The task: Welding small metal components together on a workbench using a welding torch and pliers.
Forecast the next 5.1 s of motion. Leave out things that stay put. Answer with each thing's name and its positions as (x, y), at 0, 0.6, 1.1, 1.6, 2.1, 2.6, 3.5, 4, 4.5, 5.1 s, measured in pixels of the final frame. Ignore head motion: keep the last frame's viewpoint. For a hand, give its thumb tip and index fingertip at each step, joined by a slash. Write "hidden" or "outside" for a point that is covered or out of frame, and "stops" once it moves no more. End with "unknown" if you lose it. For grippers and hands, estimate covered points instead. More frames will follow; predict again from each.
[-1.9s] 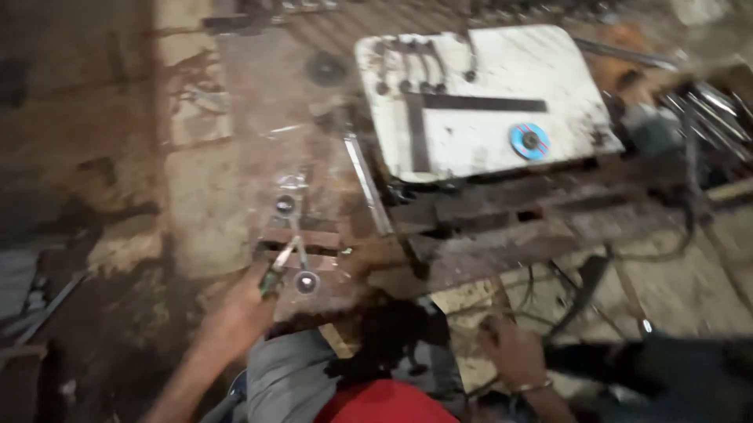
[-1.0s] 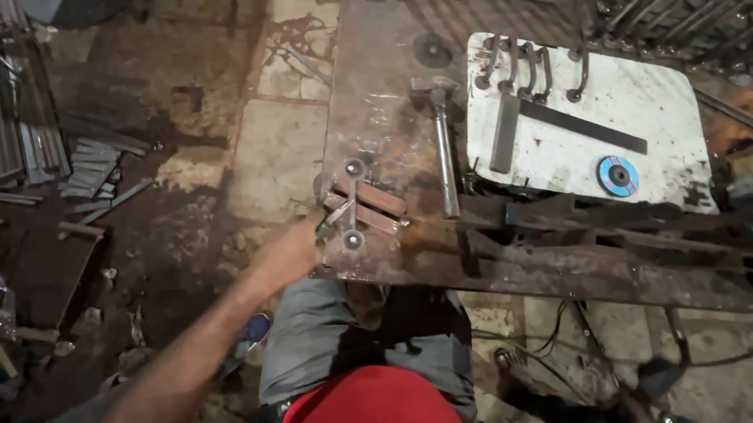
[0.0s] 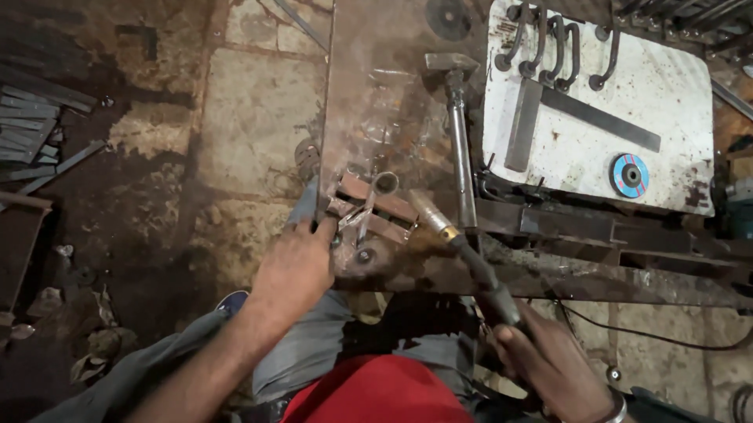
green-handled pliers: (341, 227) (344, 227) (340, 227) (340, 227) (339, 227) (338, 225) (307, 142) (315, 147) (316, 148) (306, 149)
welding torch: (480, 270) (470, 265) (477, 266) (469, 263) (467, 262) (494, 269) (480, 202) (429, 168) (434, 160) (418, 175)
metal handle with round ends: (368, 216) (371, 216) (367, 214) (366, 214) (366, 214) (364, 213) (332, 126) (343, 132) stops
left hand: (318, 252)/(325, 231) (321, 250)/(325, 233) (316, 254)/(322, 233) (316, 253)/(322, 234) (318, 256)/(325, 229) (326, 249)/(323, 233) (296, 158)/(294, 144) (305, 159)/(306, 147) (302, 164)/(302, 151) (300, 165)/(298, 158)
right hand: (499, 323)/(495, 321) (493, 314)/(480, 309) (497, 316)/(493, 320) (491, 310)/(489, 325) (487, 310)/(480, 314) (509, 322)/(501, 323) (495, 254)/(492, 266) (445, 219)/(447, 212) (450, 214)/(451, 219) (432, 220)/(441, 215)

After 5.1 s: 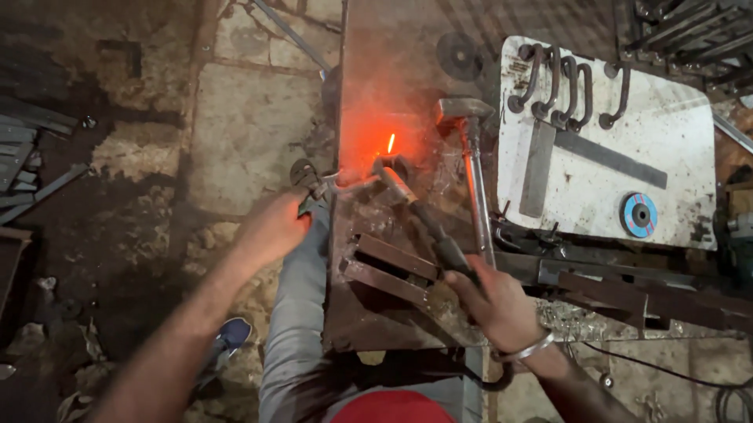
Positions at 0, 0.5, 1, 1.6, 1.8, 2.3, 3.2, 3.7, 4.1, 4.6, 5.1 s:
green-handled pliers: (315, 196) (322, 202) (333, 190) (305, 189) (313, 167) (318, 159) (328, 143) (335, 158) (336, 172) stops
welding torch: (440, 240) (432, 240) (450, 251) (482, 284) (488, 287) (488, 300) (472, 299) (484, 286) (464, 223) (465, 197) (454, 195)
metal handle with round ends: (359, 184) (368, 185) (380, 184) (380, 184) (380, 184) (380, 184) (395, 178) (370, 160) stops
left hand: (310, 214)/(307, 205) (314, 220)/(314, 208) (335, 201)/(318, 195) (311, 204)/(309, 200) (296, 187)/(289, 172) (322, 182)/(314, 162) (345, 204)/(338, 165) (313, 171)/(307, 165) (319, 186)/(313, 183) (316, 181)/(309, 180) (312, 180)/(309, 175)
right hand: (451, 275)/(458, 265) (438, 270)/(451, 266) (460, 291)/(465, 281) (490, 328)/(494, 306) (495, 332)/(494, 317) (495, 341)/(495, 342) (485, 345)/(486, 331) (495, 327)/(491, 307) (465, 252)/(474, 249) (462, 232)/(466, 231) (464, 225)/(467, 246)

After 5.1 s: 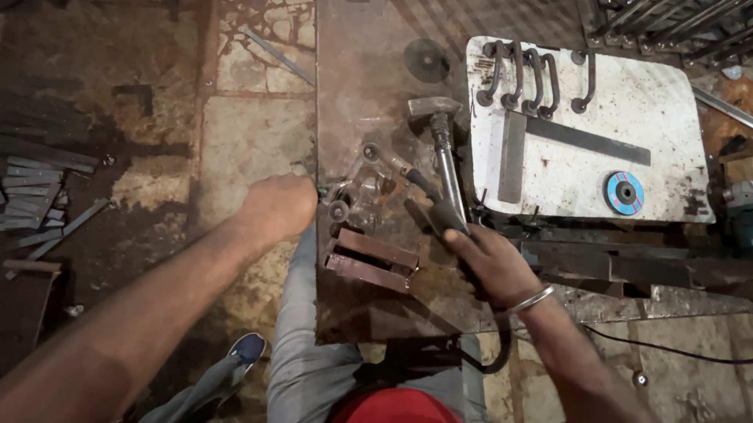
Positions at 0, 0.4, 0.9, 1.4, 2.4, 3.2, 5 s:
green-handled pliers: (326, 192) (326, 193) (325, 192) (327, 188) (326, 193) (330, 194) (327, 127)
welding torch: (439, 206) (450, 198) (451, 197) (466, 202) (462, 212) (513, 241) (547, 362)
metal handle with round ends: (353, 181) (353, 184) (349, 185) (352, 181) (349, 185) (354, 182) (329, 104)
left hand: (301, 205)/(300, 201) (303, 215)/(302, 203) (314, 209)/(303, 207) (302, 210)/(300, 201) (307, 201)/(302, 201) (303, 211)/(301, 207) (313, 143)/(305, 129)
right hand: (450, 234)/(459, 254) (453, 224)/(456, 251) (449, 222)/(452, 250) (461, 222)/(466, 248) (455, 227)/(455, 251) (504, 289)/(498, 284) (551, 351)/(537, 341)

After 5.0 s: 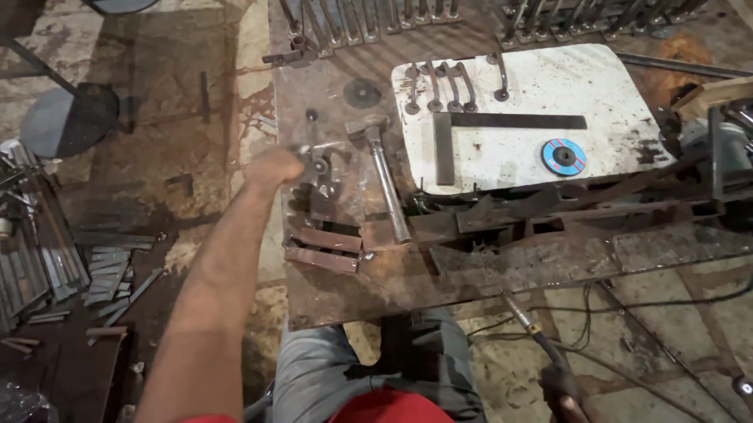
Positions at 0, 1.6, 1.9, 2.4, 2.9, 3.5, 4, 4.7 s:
green-handled pliers: (306, 152) hidden (381, 287) (381, 283) stops
welding torch: (551, 352) (675, 389) (651, 315) (629, 317) stops
metal handle with round ends: (315, 141) (313, 151) (313, 151) (313, 151) (313, 151) (310, 162) (313, 167) (303, 161)
right hand: (566, 351)/(552, 344) (689, 377)/(669, 376) (669, 312)/(670, 313) (473, 326)/(492, 313) (460, 269)/(469, 261) (460, 276)/(469, 270) (451, 273)/(461, 265) (448, 269)/(457, 263)

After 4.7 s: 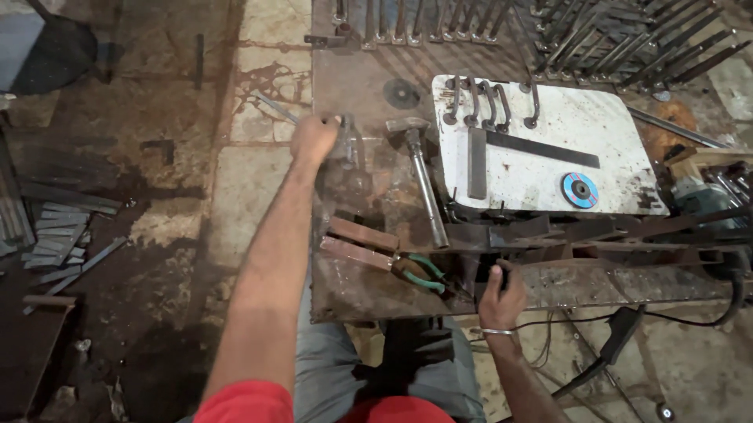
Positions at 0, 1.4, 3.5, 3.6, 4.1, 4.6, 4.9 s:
metal handle with round ends: (349, 141) (364, 81) stops
metal handle with round ends: (453, 100) (453, 100) (453, 100) (453, 100) (453, 100) (447, 79) (442, 62)
left hand: (339, 118)/(329, 119) (335, 102)/(319, 95) (407, 142)/(407, 143) (374, 138)/(374, 139) (400, 93)/(385, 91) (473, 67)/(451, 53) (461, 48)/(463, 63)
right hand: (497, 266)/(500, 261) (499, 263)/(503, 261) (492, 239)/(492, 240) (496, 251)/(498, 249) (498, 250)/(504, 251) (491, 267)/(502, 268) (490, 264)/(498, 264)

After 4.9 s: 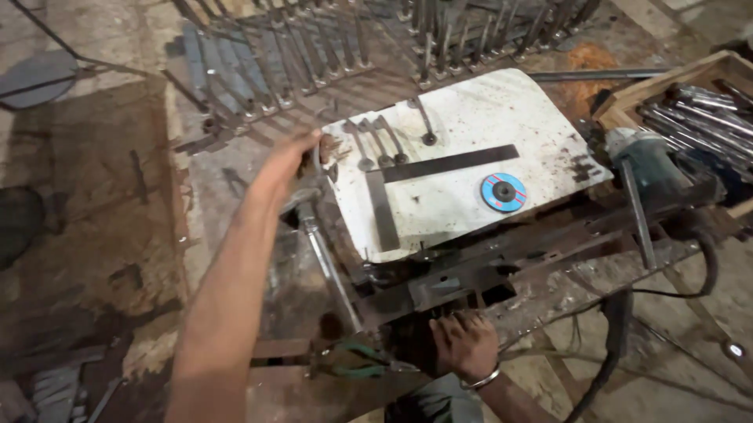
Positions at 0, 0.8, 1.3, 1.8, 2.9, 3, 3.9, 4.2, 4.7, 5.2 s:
metal handle with round ends: (318, 147) (291, 306) (283, 276) (278, 266) (256, 284) (256, 284) (242, 272) (244, 272) (238, 273) (239, 276)
left hand: (318, 135)/(329, 144) (289, 281)/(319, 277) (277, 261)/(308, 264) (278, 272)/(266, 269) (215, 275)/(214, 277) (224, 276)/(220, 271) (230, 269)/(224, 268) (231, 262)/(222, 263) (231, 274)/(218, 271) (235, 273)/(225, 270)
right hand: (434, 323)/(441, 320) (429, 307)/(439, 306) (428, 309)/(439, 312) (429, 306)/(442, 312) (428, 304)/(441, 307) (428, 304)/(441, 306) (428, 306)/(440, 311) (431, 305)/(442, 309) (433, 303)/(443, 304) (433, 301)/(445, 302)

